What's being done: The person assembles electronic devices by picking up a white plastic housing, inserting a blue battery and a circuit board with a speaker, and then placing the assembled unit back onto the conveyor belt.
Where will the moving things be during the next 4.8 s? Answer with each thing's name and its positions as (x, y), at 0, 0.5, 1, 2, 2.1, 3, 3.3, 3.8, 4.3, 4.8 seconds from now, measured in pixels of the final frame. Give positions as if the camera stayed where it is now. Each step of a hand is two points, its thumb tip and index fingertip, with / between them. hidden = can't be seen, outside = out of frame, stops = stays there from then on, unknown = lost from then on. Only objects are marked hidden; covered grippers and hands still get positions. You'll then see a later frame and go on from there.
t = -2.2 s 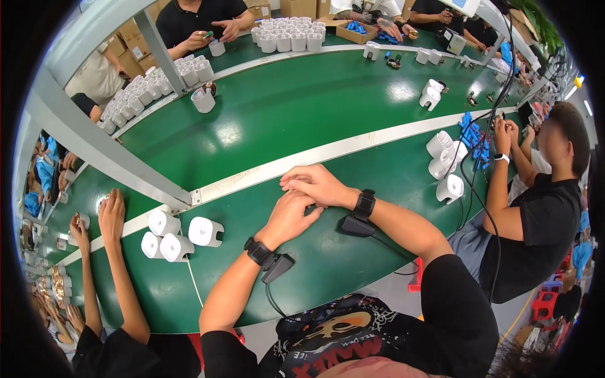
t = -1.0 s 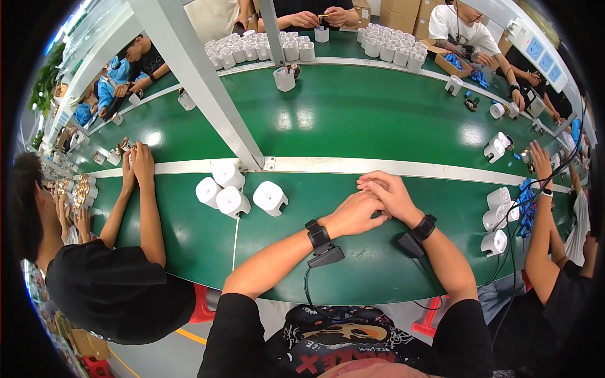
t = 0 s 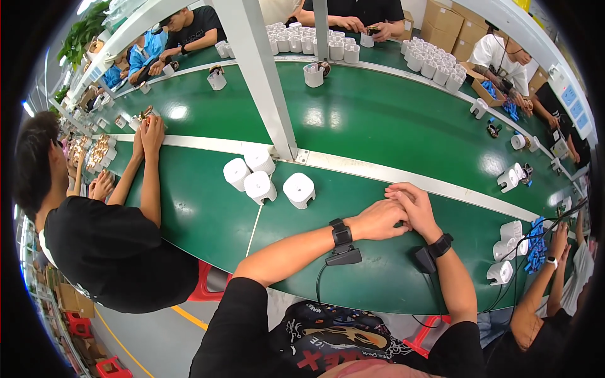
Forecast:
white plastic housing: (508, 180) (508, 180) (508, 180) (508, 180) (508, 180) (508, 180) (484, 169) (419, 197) (413, 192) (417, 188)
left hand: (406, 230)/(405, 227) (405, 230)/(406, 228) (405, 231)/(405, 229) (405, 226)/(403, 223) (404, 226)/(401, 223) (401, 224)/(403, 223) (403, 224)/(405, 224) (403, 202)/(404, 170) (403, 210)/(401, 177) (403, 211)/(399, 179)
right hand: (397, 193)/(390, 189) (397, 193)/(390, 188) (396, 195)/(389, 191) (395, 193)/(388, 188) (394, 193)/(387, 188) (436, 176)/(437, 169) (481, 175)/(490, 172) (400, 194)/(405, 176) (499, 180)/(499, 179) (499, 180)/(504, 168)

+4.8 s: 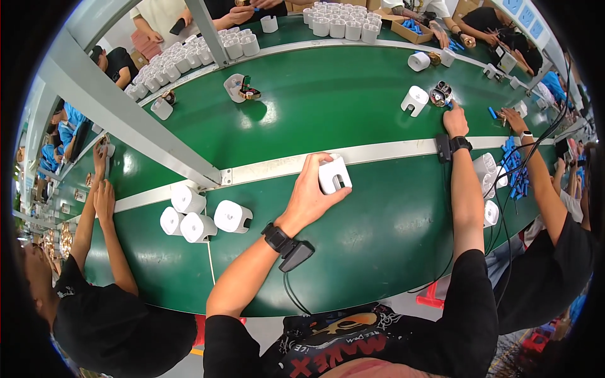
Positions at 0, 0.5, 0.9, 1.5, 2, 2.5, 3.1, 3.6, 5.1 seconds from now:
white plastic housing: (334, 176) (340, 181) (334, 191) (305, 190) (310, 189) (328, 186) (336, 184) (329, 178) (278, 140)
gold speaker module with blue battery: (442, 95) (457, 100) (456, 112) (371, 172) (380, 179) (391, 173) (374, 168) (365, 167) (307, 131)
gold speaker module with blue battery: (438, 94) (438, 94) (438, 94) (438, 94) (438, 94) (438, 94) (438, 94) (438, 94) (405, 107)
left hand: (347, 190)/(329, 159) (346, 187)/(326, 157) (348, 187)/(329, 157) (317, 156)/(316, 149) (321, 160)/(313, 140) (333, 174)/(320, 138) (333, 175)/(322, 142) (330, 169)/(318, 139) (293, 130)/(268, 113)
right hand: (450, 112)/(452, 99) (447, 112)/(450, 109) (445, 115)/(448, 116) (368, 133)/(362, 123) (357, 150)/(360, 143) (359, 146)/(360, 143) (351, 153)/(340, 150) (344, 159)/(333, 155) (403, 104)/(401, 107)

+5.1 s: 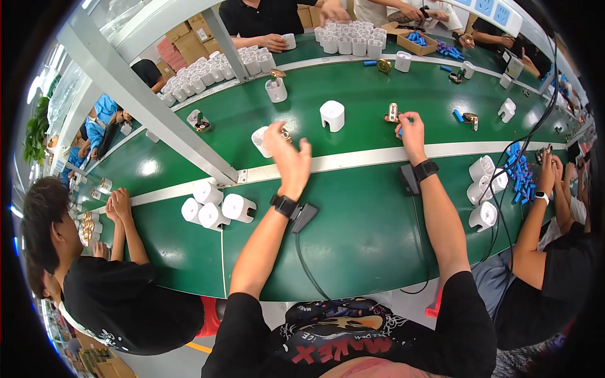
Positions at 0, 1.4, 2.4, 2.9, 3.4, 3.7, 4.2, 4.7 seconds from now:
white plastic housing: (264, 141) (175, 168) stops
white plastic housing: (332, 115) (316, 166) (320, 172) (325, 171) (333, 173) (333, 170) (322, 157) (266, 140)
gold speaker module with blue battery: (286, 135) (179, 166) stops
gold speaker module with blue battery: (394, 116) (338, 123) (322, 150) (323, 152) (333, 153) (338, 153) (330, 157) (275, 124)
left hand: (295, 139)/(272, 125) (337, 179)/(326, 152) (338, 185)/(335, 154) (335, 184)/(333, 154) (335, 184)/(332, 152) (336, 183)/(331, 151) (327, 172)/(322, 147) (281, 149)/(257, 135)
right hand: (398, 114)/(397, 118) (356, 140)/(352, 133) (349, 155)/(342, 156) (344, 154)/(334, 151) (342, 155)/(335, 154) (344, 156)/(335, 153) (361, 148)/(352, 140) (411, 120)/(416, 108)

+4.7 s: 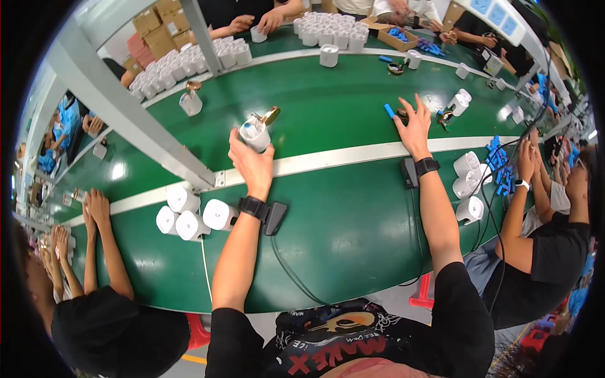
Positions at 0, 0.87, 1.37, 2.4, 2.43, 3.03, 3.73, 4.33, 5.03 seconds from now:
white plastic housing: (254, 135) (217, 149) stops
white plastic housing: (219, 215) (219, 215) (219, 215) (219, 215) (219, 215) (280, 191) (336, 160) (338, 164) (334, 158)
gold speaker module with blue battery: (268, 117) (227, 129) stops
gold speaker module with blue battery: (399, 114) (356, 134) (344, 188) (361, 147) (360, 147) (366, 142) (388, 135) (375, 138) (362, 145)
left hand: (266, 144)/(239, 129) (321, 158)/(317, 145) (330, 161)/(329, 159) (282, 183)/(269, 169) (268, 189)/(255, 172) (279, 210)/(264, 172) (343, 181)/(326, 146) (341, 181)/(330, 147) (333, 174)/(321, 142)
right hand: (400, 115)/(405, 103) (362, 131)/(361, 130) (336, 161)/(331, 161) (345, 147)/(333, 148) (346, 147)/(334, 147) (350, 142)/(340, 135) (359, 149)/(359, 140) (354, 154)/(352, 145) (346, 160)/(340, 154)

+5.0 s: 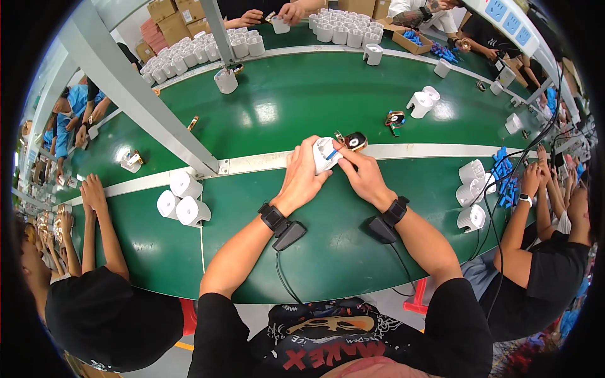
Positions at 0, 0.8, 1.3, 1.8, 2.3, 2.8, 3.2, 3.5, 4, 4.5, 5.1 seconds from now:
white plastic housing: (326, 155) (251, 128) (225, 133) stops
white plastic housing: (420, 104) (420, 104) (420, 104) (420, 104) (396, 104) (316, 152) (324, 156) (314, 154) (334, 170) (341, 172) (342, 176)
gold speaker module with blue battery: (353, 142) (274, 132) (216, 136) stops
gold speaker module with blue battery: (395, 119) (388, 121) (405, 113) (439, 93) (417, 96) (347, 147) (354, 144) (375, 130) (378, 130) (386, 133) (373, 137)
left hand: (327, 172)/(317, 139) (270, 139)/(231, 118) (276, 148)/(244, 122) (277, 147)/(251, 126) (278, 144)/(258, 122) (332, 168)/(313, 133) (330, 170)/(317, 141) (325, 164)/(309, 139) (333, 189)/(339, 156) (341, 192)/(342, 157) (341, 195)/(345, 161)
right hand: (340, 158)/(336, 151) (393, 129)/(394, 114) (404, 116)/(404, 116) (445, 100)/(438, 102) (398, 112)/(406, 113) (353, 138)/(346, 144) (352, 147)/(341, 148) (349, 149)/(346, 145) (354, 146)/(351, 135) (356, 151)/(355, 139) (351, 160)/(350, 151)

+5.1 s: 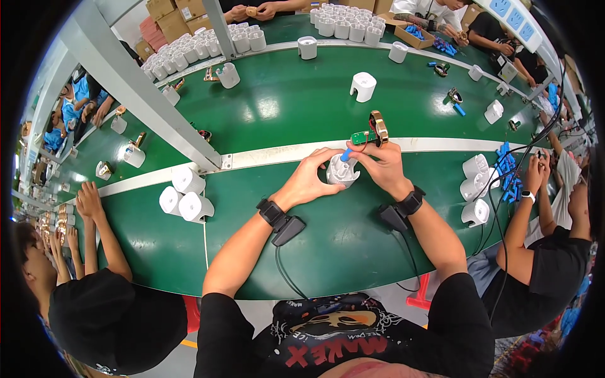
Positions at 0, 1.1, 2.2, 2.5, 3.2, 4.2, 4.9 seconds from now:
white plastic housing: (342, 170) (298, 133) (239, 129) stops
white plastic housing: (363, 86) (363, 86) (321, 143) (317, 147) (320, 154) (330, 171) (331, 168)
gold speaker module with blue battery: (373, 130) (300, 109) (251, 106) stops
gold speaker module with blue battery: (456, 98) (456, 98) (456, 98) (429, 89) (306, 135) (376, 153) (345, 147)
left hand: (342, 189)/(345, 155) (305, 147)/(296, 124) (322, 159)/(308, 130) (326, 162)/(313, 135) (330, 170)/(323, 137) (336, 188)/(342, 151) (336, 188)/(341, 150)
right hand: (352, 154)/(350, 145) (361, 130)/(357, 112) (424, 108)/(429, 104) (431, 109)/(438, 102) (384, 124)/(372, 114) (348, 153)/(358, 148) (345, 155)/(339, 151)

